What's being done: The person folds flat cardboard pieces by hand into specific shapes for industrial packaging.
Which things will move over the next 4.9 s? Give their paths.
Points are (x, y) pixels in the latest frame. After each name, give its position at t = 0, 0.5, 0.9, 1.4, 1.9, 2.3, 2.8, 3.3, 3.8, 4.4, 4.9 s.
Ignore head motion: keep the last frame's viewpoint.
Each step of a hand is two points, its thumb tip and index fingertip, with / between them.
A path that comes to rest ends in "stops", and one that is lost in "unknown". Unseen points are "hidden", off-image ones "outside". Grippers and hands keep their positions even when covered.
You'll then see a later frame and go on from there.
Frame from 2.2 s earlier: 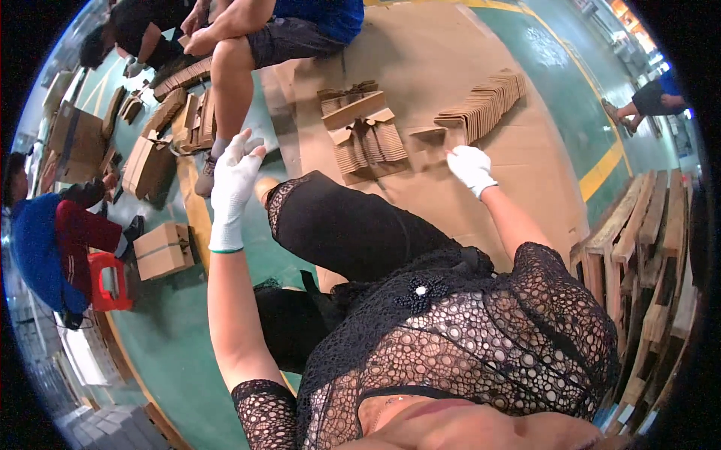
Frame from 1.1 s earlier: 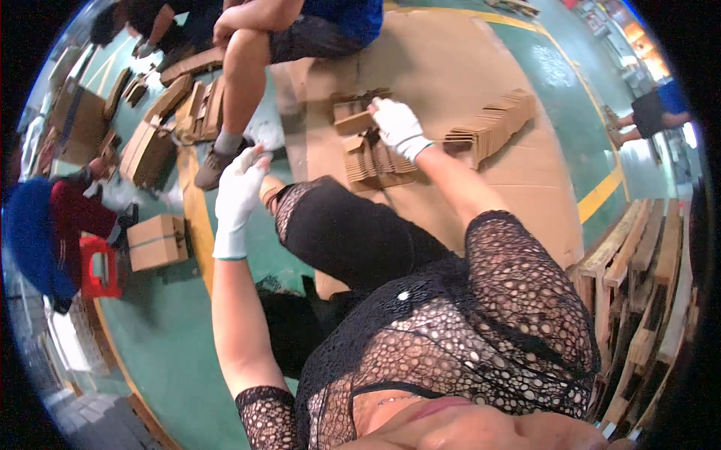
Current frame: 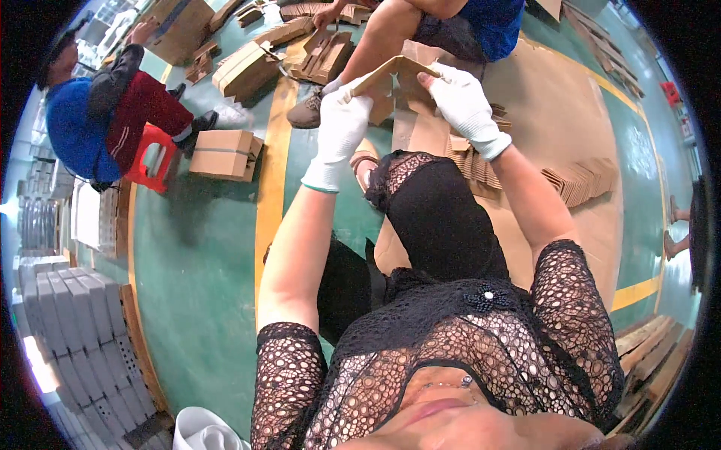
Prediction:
notched brown cardboard piece: (397, 82) (390, 85) (375, 87) (376, 90) (420, 102) (482, 136) (545, 195) (548, 194) (548, 194) hidden hidden
notched brown cardboard piece: hidden hidden hidden hidden hidden hidden (490, 130) (490, 130) (480, 128) (403, 122) (388, 94)
left hand: (365, 96)/(371, 83) (367, 95)/(371, 77) (365, 100)/(363, 87) (362, 102)/(360, 86) (395, 115)/(399, 95) (411, 120)/(396, 85) (384, 104)/(376, 88) (383, 104)/(380, 94) (382, 112)/(381, 101) (383, 129)/(392, 115) (370, 109)/(371, 103)
right hand: (423, 75)/(421, 76) (418, 89)/(413, 75) (406, 95)/(401, 79) (400, 99)/(398, 85) (443, 120)/(451, 126) (492, 155)/(496, 167) (548, 206)/(551, 214) (552, 208)/(555, 215) (495, 141)/(494, 123) (439, 99)/(439, 92) (422, 89)/(418, 88)

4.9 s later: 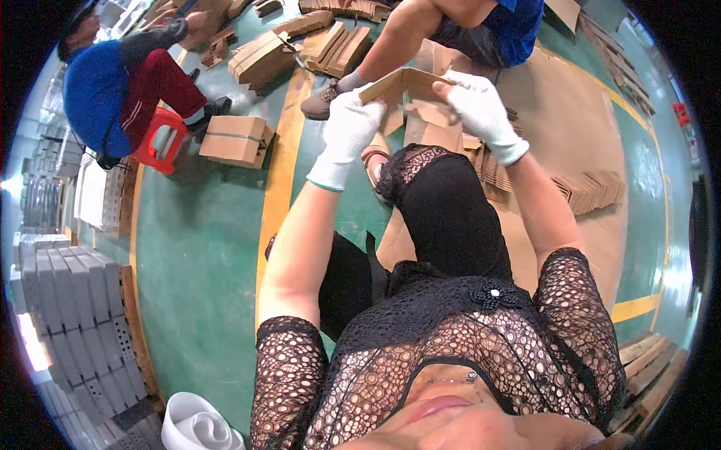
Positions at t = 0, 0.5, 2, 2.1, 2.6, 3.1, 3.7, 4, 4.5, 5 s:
notched brown cardboard piece: (406, 89) (378, 84) (553, 204) (552, 202) (552, 202) hidden hidden hidden hidden hidden
notched brown cardboard piece: hidden hidden (500, 130) (500, 130) (489, 128) (449, 109) (385, 82) (386, 78) (389, 79) (384, 85)
left hand: (386, 104)/(387, 98) (366, 95)/(367, 83) (388, 111)/(388, 100) (389, 109)/(389, 98) (389, 115)/(386, 101) (399, 111)/(395, 88) (362, 88)/(363, 82) (362, 89)/(363, 83) (369, 86)/(372, 74) (366, 94)/(368, 85)
right hand: (438, 87)/(434, 86) (409, 90)/(407, 79) (554, 219)/(553, 229) (552, 221)/(552, 230) (502, 147)/(501, 125) (477, 107)/(474, 98) (413, 77)/(414, 89) (415, 70)/(418, 87) (415, 84)/(405, 75) (414, 95)/(411, 84)

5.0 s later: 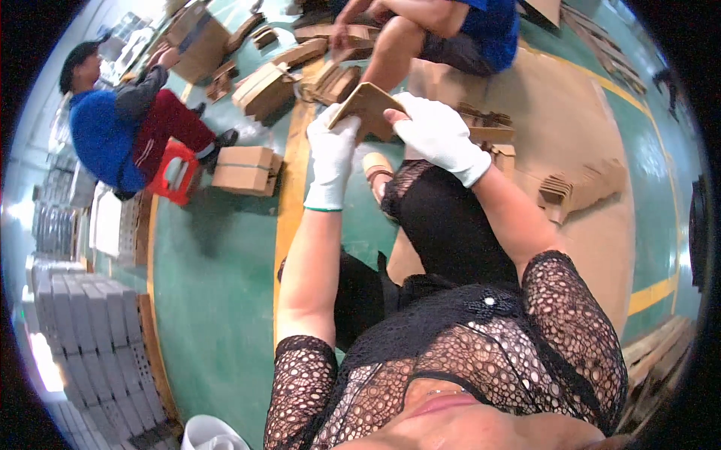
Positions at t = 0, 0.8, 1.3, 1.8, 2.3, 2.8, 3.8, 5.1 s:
notched brown cardboard piece: (367, 109) (547, 205) (548, 189) hidden hidden hidden hidden hidden
notched brown cardboard piece: hidden (484, 132) (484, 132) (471, 124) (392, 115) (378, 107) (471, 131) (545, 201)
left hand: (354, 119)/(355, 110) (379, 130)/(374, 114) (382, 132)/(379, 120) (382, 138)/(384, 128) (363, 130)/(374, 123) (358, 116)/(362, 104) (397, 130)/(388, 109) (379, 140)/(375, 131)
right hand: (397, 114)/(394, 103) (556, 217)/(559, 227) (538, 187)/(543, 190) (495, 125)/(491, 120) (437, 105)/(427, 99) (401, 112)/(393, 107) (489, 149)/(493, 162) (553, 201)/(556, 173)

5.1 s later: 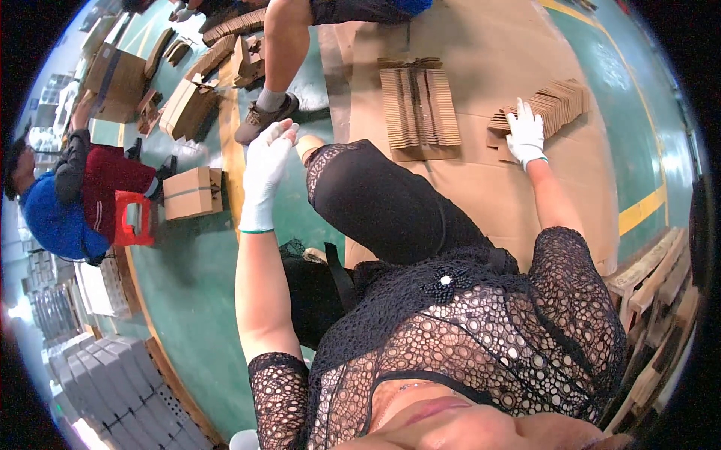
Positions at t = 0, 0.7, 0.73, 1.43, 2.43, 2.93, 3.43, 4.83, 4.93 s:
notched brown cardboard piece: hidden hidden hidden (400, 68) (403, 53) (373, 52) (355, 81) (406, 79) (403, 85)
left hand: (292, 132)/(289, 122) (331, 145)/(318, 128) (336, 146)/(322, 128) (374, 162)/(366, 152) (374, 150)/(367, 146) (364, 98)/(353, 89) (352, 108)/(347, 92) (397, 100)/(400, 83) (390, 100)/(388, 77)
right hand: (511, 138)/(509, 108) (437, 94)/(440, 69) (430, 83)/(433, 61) (413, 64)/(417, 52) (424, 47)/(417, 40) (380, 46)/(377, 41) (374, 75)/(381, 69) (414, 68)/(419, 63) (411, 84)/(416, 80)

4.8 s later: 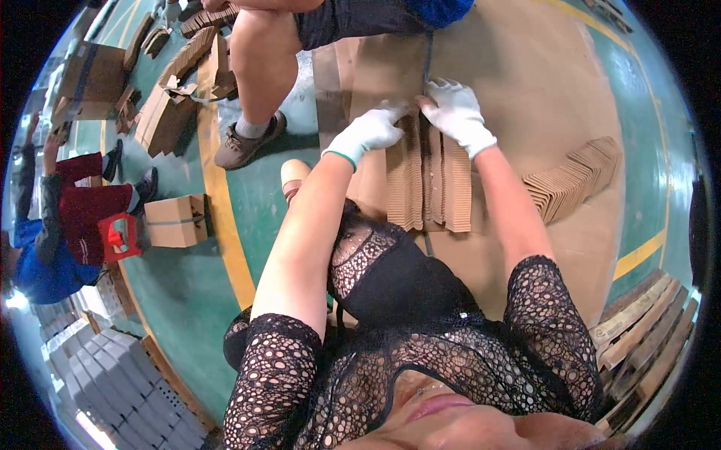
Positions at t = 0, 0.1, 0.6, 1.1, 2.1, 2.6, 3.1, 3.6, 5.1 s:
stack of flat cardboard pieces: (428, 174) (428, 174) (425, 178) (427, 177) (414, 175) (413, 163) (401, 139) (418, 139) (441, 127)
left hand: (399, 133)/(404, 107) (391, 136)/(391, 102) (376, 229)/(356, 209) (392, 226)/(369, 207) (410, 210)/(413, 220) (399, 194)/(390, 197) (381, 159)/(347, 134) (400, 151)/(379, 96) (445, 149)/(464, 125)
right hand: (424, 96)/(429, 87) (418, 113)/(422, 104) (421, 109)/(422, 105) (423, 108)/(428, 104) (397, 101)/(404, 99) (411, 108)/(419, 106) (435, 111)/(427, 108) (441, 115)/(423, 105) (388, 112)/(378, 104)

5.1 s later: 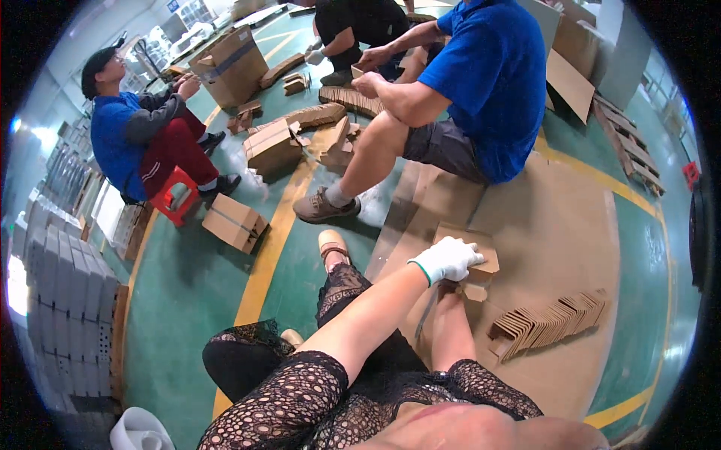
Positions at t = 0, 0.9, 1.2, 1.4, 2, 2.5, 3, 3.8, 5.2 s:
stack of flat cardboard pieces: (466, 256) (455, 260) (457, 255) (449, 254) stops
notched brown cardboard piece: hidden hidden hidden hidden hidden hidden hidden (321, 220) (292, 208)
left hand: (462, 271)/(482, 260) (444, 292)/(462, 280) (434, 289)/(444, 266) (432, 251)/(433, 218) (321, 264)/(321, 247) (329, 257)/(331, 240) (343, 252)/(348, 240) (297, 230)/(306, 222) (282, 214)/(288, 204)
right hand: (436, 235)/(432, 228) (431, 311)/(422, 315) (434, 302)/(421, 300) (426, 303)/(419, 301) (441, 298)/(436, 300) (447, 306)/(450, 286) (455, 296)/(458, 295) (348, 209)/(340, 199) (314, 216)/(311, 199)

